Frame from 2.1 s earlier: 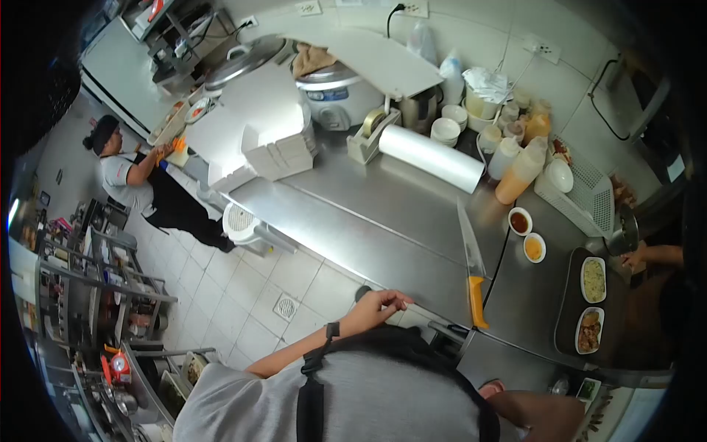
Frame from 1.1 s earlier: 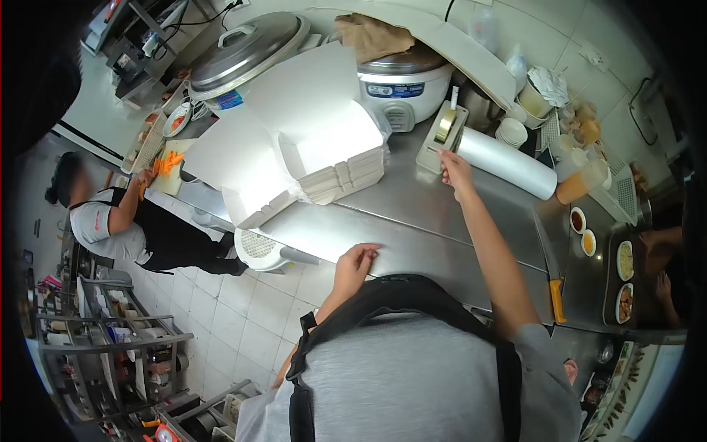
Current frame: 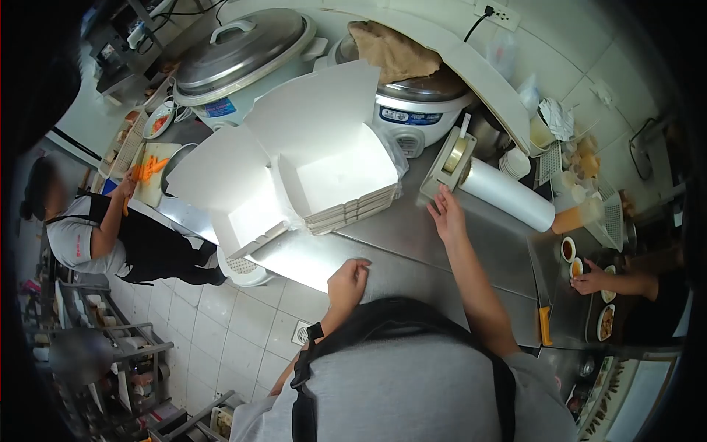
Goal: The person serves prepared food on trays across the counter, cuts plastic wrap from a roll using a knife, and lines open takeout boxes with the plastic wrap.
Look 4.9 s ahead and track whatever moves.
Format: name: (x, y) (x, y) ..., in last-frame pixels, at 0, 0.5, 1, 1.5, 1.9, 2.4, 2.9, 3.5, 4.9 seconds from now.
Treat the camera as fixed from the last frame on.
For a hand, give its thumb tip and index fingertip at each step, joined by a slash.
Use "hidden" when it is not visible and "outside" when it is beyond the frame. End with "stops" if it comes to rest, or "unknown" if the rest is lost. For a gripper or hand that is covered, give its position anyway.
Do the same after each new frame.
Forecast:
small piece of clear tape: (439, 191) (417, 224) (386, 267) (384, 283) (368, 272) (364, 270) (361, 266) (373, 259) (349, 245)
left hand: (364, 267)/(365, 264) (357, 259)/(362, 252) (384, 274)/(381, 256) (374, 283)/(374, 276) (361, 275)/(361, 266) (358, 274)/(356, 262) (356, 273)/(353, 260) (365, 278)/(363, 256) (360, 285)/(342, 247)
right hand: (447, 186)/(440, 186) (431, 208)/(419, 202) (407, 261)/(391, 265) (396, 278)/(383, 272) (377, 274)/(369, 263) (373, 268)/(368, 266) (370, 264)/(365, 263) (380, 252)/(377, 259) (360, 245)/(357, 242)

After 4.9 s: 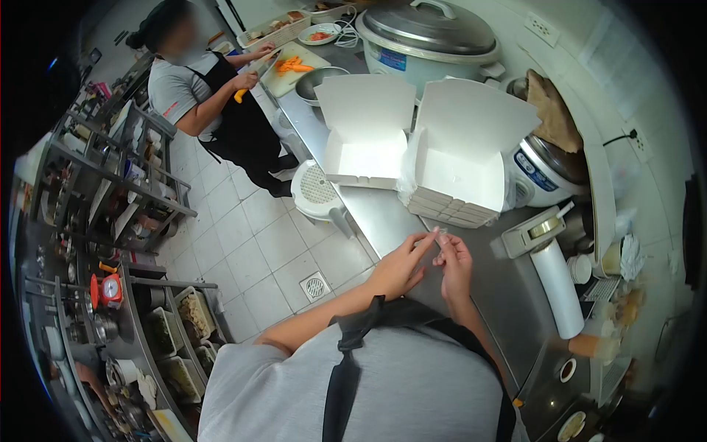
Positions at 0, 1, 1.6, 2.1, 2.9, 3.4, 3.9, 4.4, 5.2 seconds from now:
small piece of clear tape: (437, 231) (363, 150) hidden hidden hidden hidden hidden hidden hidden
left hand: (424, 267)/(435, 228) (337, 185)/(351, 176) (342, 184)/(353, 179) (396, 236)/(409, 235) (408, 241)/(409, 240) (406, 244)/(411, 239) (408, 236)/(410, 233) (456, 283)/(461, 281) (538, 272)/(563, 256)
right hand: (444, 237)/(442, 234) (366, 157)/(367, 157) (361, 181)/(356, 169) (447, 238)/(447, 229) (544, 265)/(565, 261) (539, 260)/(562, 247) (546, 279)/(569, 258) (550, 304)/(573, 270) (558, 317)/(575, 286)

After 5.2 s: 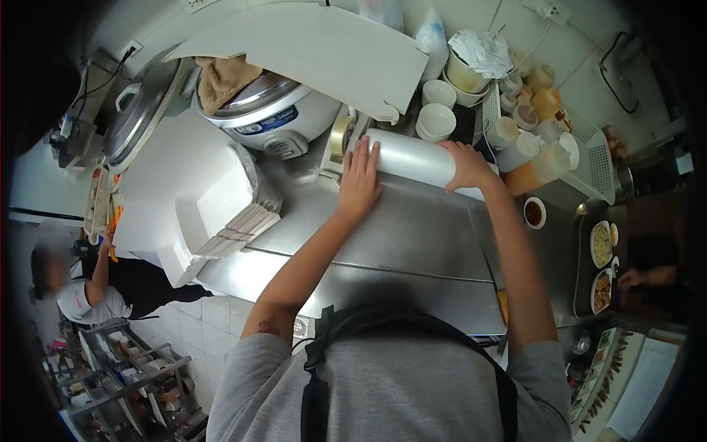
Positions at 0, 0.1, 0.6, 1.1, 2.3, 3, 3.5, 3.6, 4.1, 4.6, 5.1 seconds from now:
clear plastic wrap sheet: hidden hidden hidden hidden (411, 287) (404, 275) (405, 264) (405, 263) (410, 257) stops
left hand: (376, 181)/(377, 145) (378, 181)/(383, 152) (380, 170)/(383, 153) (386, 171)/(387, 169) (360, 318)/(351, 315) (354, 331)/(349, 327) (335, 319)/(334, 320) (331, 319)/(331, 321) (318, 324)/(316, 329) (358, 231)/(349, 232) (371, 232)/(370, 201)
right hand: (453, 191)/(441, 145) (451, 189)/(440, 144) (452, 188)/(439, 143) (449, 189)/(437, 143) (456, 326)/(460, 325) (427, 339)/(427, 333) (431, 334)/(430, 328) (440, 328)/(439, 320) (452, 340)/(449, 338) (502, 292)/(515, 270) (504, 314)/(511, 288)

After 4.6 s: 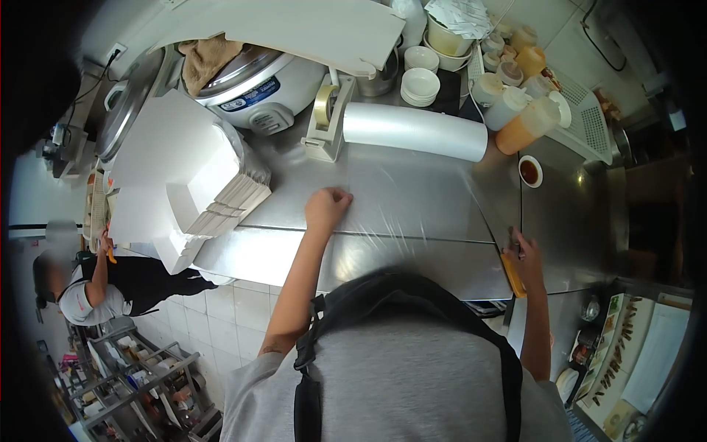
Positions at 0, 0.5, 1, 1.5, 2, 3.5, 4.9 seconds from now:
yellow-handled kitchen knife: (496, 240) (499, 237) (454, 182) (425, 156) (420, 154) (495, 245) (443, 237)
clear plastic wrap sheet: (403, 215) (406, 220) (401, 221) (399, 215) (399, 215) (412, 235) (190, 206)
left hand: (349, 197)/(341, 199) (363, 197)/(360, 166) (358, 201)/(357, 160) (357, 201)/(352, 154) (358, 200)/(344, 152) (365, 257)/(373, 220) (156, 217)/(133, 201)
right hand: (504, 253)/(516, 229) (508, 277)/(514, 248) (474, 197)/(476, 189) (446, 166)/(448, 161) (443, 162)/(442, 154) (494, 256)/(507, 229) (216, 133)/(212, 131)

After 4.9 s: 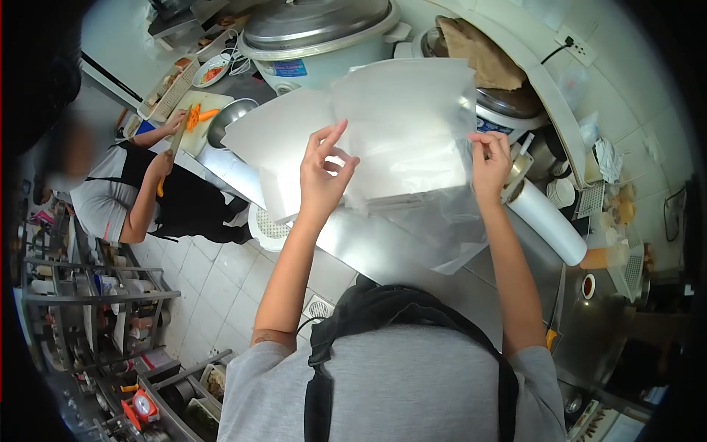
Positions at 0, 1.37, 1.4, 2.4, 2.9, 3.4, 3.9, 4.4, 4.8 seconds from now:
clear plastic wrap sheet: (414, 182) (411, 189) (413, 190) (412, 178) (402, 175) (404, 160) (404, 168) (406, 163) (403, 161)
left hand: (355, 160)/(347, 121) (358, 157)/(361, 129) (365, 160)/(368, 131) (404, 191)/(408, 153) (391, 244)/(405, 228) (402, 181)/(409, 147) (390, 183)/(382, 152) (387, 187)/(399, 165) (378, 177)/(370, 164)
right hand: (475, 140)/(475, 135) (463, 133)/(455, 124) (463, 134)/(454, 124) (444, 167)/(435, 149) (448, 157)/(441, 133) (422, 157)/(413, 141) (423, 166)/(424, 143) (418, 168)/(419, 141) (421, 165)/(426, 142)

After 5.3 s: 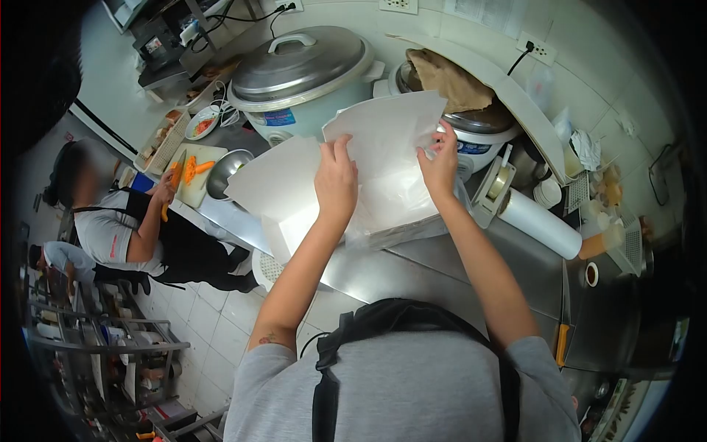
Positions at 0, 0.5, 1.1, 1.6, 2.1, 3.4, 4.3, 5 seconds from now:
clear plastic wrap sheet: (391, 185) (403, 197) (403, 212) (403, 213) (401, 202) (397, 202) (393, 189) (392, 186)
left hand: (352, 165)/(348, 138) (350, 195)/(365, 180) (395, 184)/(393, 147) (394, 203)/(394, 159) (392, 218)/(423, 197) (348, 234)/(372, 218) (335, 201)/(337, 196) (404, 201)/(388, 179)
right hand: (419, 148)/(439, 126) (451, 157)/(453, 155) (438, 168)/(440, 158) (410, 193)/(403, 175) (461, 132)/(448, 121) (456, 215)/(437, 202) (445, 159)/(449, 163) (440, 155)/(442, 139)

